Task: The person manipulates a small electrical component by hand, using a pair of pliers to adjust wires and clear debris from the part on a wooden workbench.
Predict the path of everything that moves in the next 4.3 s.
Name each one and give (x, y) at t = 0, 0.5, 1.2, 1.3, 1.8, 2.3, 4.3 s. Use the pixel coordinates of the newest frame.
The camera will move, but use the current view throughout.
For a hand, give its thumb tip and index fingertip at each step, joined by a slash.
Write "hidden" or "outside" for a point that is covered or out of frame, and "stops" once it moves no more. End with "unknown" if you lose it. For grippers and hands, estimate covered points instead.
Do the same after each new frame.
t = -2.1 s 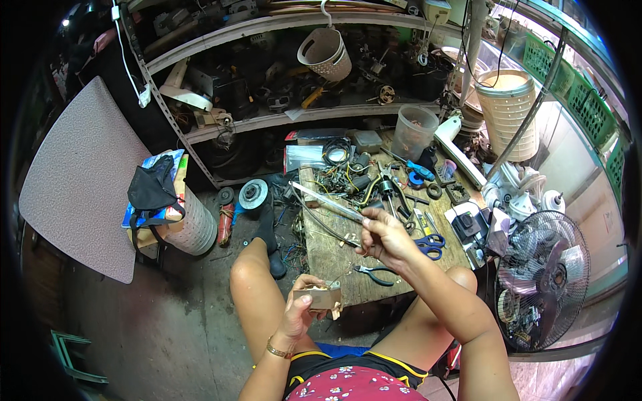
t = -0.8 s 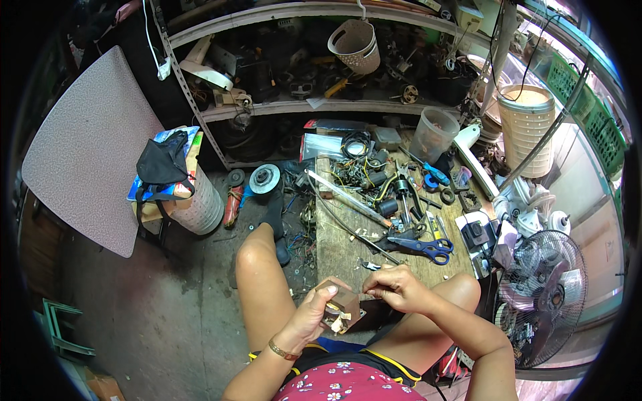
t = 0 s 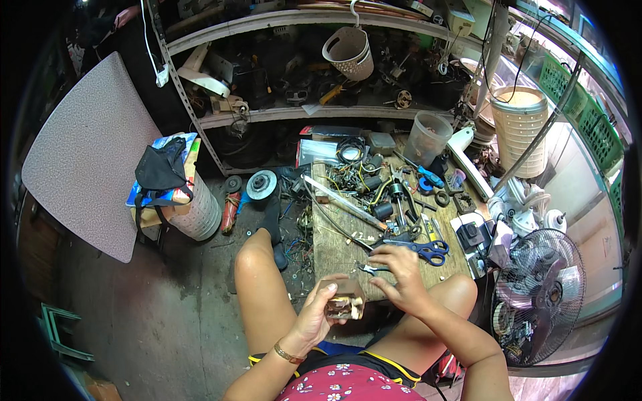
small brown transformer: (344, 300) (327, 271) (326, 247) (326, 251) (321, 266) (314, 269) (309, 259)
small dark-handled cutting pliers: (371, 269) (371, 269) (371, 269) (371, 269) (385, 267) (357, 305) (403, 279)
left hand: (331, 284)/(343, 281) (325, 273)/(314, 264) (304, 235)/(323, 232) (302, 239)/(320, 236) (328, 274)/(311, 246) (335, 291)/(298, 252) (296, 242)/(298, 242)
right hand: (369, 278)/(372, 262) (335, 275)/(343, 274) (366, 274)/(368, 257) (377, 282)/(377, 267) (374, 276)/(373, 257) (356, 319)/(331, 298) (374, 245)/(384, 220)

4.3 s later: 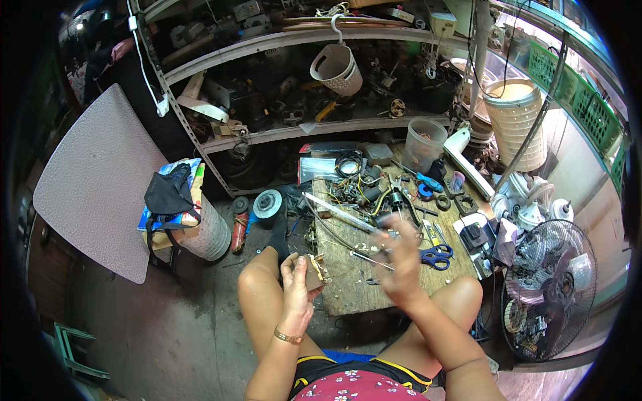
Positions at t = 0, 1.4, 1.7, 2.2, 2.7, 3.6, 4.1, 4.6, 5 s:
small brown transformer: (312, 273) (328, 281) (331, 281) (342, 298) (348, 298) (353, 301) (363, 304) (336, 300) (349, 318)
left hand: (298, 257)/(301, 258) (332, 274)/(306, 265) (346, 281)/(311, 263) (369, 311)/(326, 254) (366, 313)/(348, 256) (367, 319)/(350, 265) (363, 315)/(371, 267) (346, 308)/(307, 268) (336, 304)/(348, 288)
right hand: (371, 255)/(377, 230) (355, 299)/(358, 296) (349, 302)/(354, 299) (340, 303)/(340, 300) (351, 306)/(361, 299) (361, 299)/(359, 308) (364, 309)/(358, 311) (426, 235)/(426, 241) (389, 219)/(359, 220)

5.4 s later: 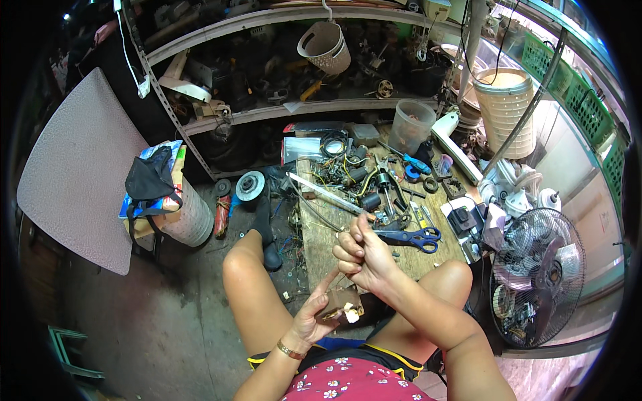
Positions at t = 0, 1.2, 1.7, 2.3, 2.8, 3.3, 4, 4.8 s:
small brown transformer: (340, 306) (334, 301) (333, 286) (328, 287) (329, 290) (322, 283) (318, 277) (310, 285)
left hand: (324, 298)/(339, 270) (317, 286)/(336, 268) (341, 301)/(331, 263) (350, 305)/(329, 264) (352, 308)/(331, 273) (349, 298)/(323, 268) (324, 275)/(312, 266) (321, 287)/(305, 281)
right hand: (362, 212)/(357, 240) (359, 288)/(340, 282) (363, 294)/(356, 289) (354, 302)/(350, 297) (362, 302)/(363, 298) (364, 291)/(359, 286) (343, 252)/(344, 244) (328, 281)/(319, 281)

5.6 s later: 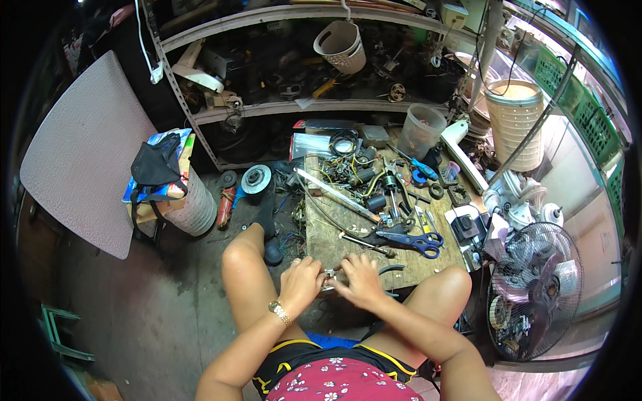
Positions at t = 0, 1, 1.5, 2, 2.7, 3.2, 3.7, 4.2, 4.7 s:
small brown transformer: (327, 279) (330, 258) (333, 262) (329, 266) (340, 272) (343, 274) (339, 270) (331, 270) (307, 270)
small dark-handled cutting pliers: (389, 271) (389, 271) (373, 278) (370, 275) (354, 274) (353, 273) (353, 275) (375, 267) (375, 267)
left hand: (325, 275)/(319, 272) (334, 264)/(326, 263) (336, 281)/(325, 243) (333, 277)/(320, 259) (341, 283)/(331, 270) (342, 286)/(335, 272) (341, 283)/(332, 270) (338, 278)/(323, 266) (316, 288)/(288, 273)
right hand: (332, 281)/(342, 268) (338, 252)/(343, 249) (381, 289)/(380, 273) (362, 279)/(351, 271) (358, 286)/(357, 288) (351, 279)/(359, 288) (345, 279)/(358, 281) (361, 236)/(361, 230) (413, 198)/(411, 197)

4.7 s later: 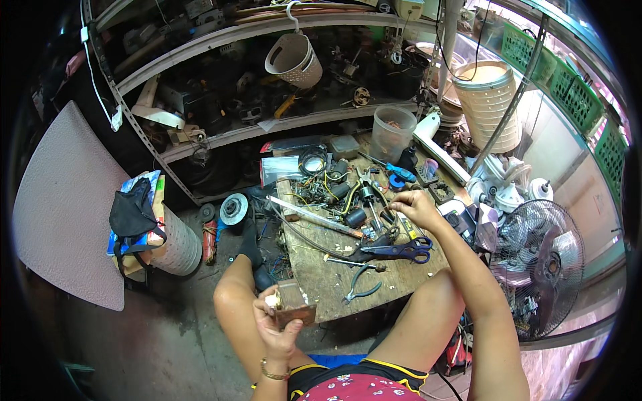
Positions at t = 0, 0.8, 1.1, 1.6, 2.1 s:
small brown transformer: (294, 304) hidden hidden (335, 295) (335, 295)
thin copper wire: (384, 209) (342, 238) (348, 237) (325, 265) (316, 272)
left hand: (306, 321)/(275, 309) (386, 263)/(354, 227) (324, 244)/(332, 249) (286, 226)/(301, 238) (267, 231)/(287, 236)
right hand: (392, 206)/(390, 204) (344, 241)/(364, 231) (359, 208)/(378, 213) (324, 268)/(337, 266) (321, 276)/(324, 260)

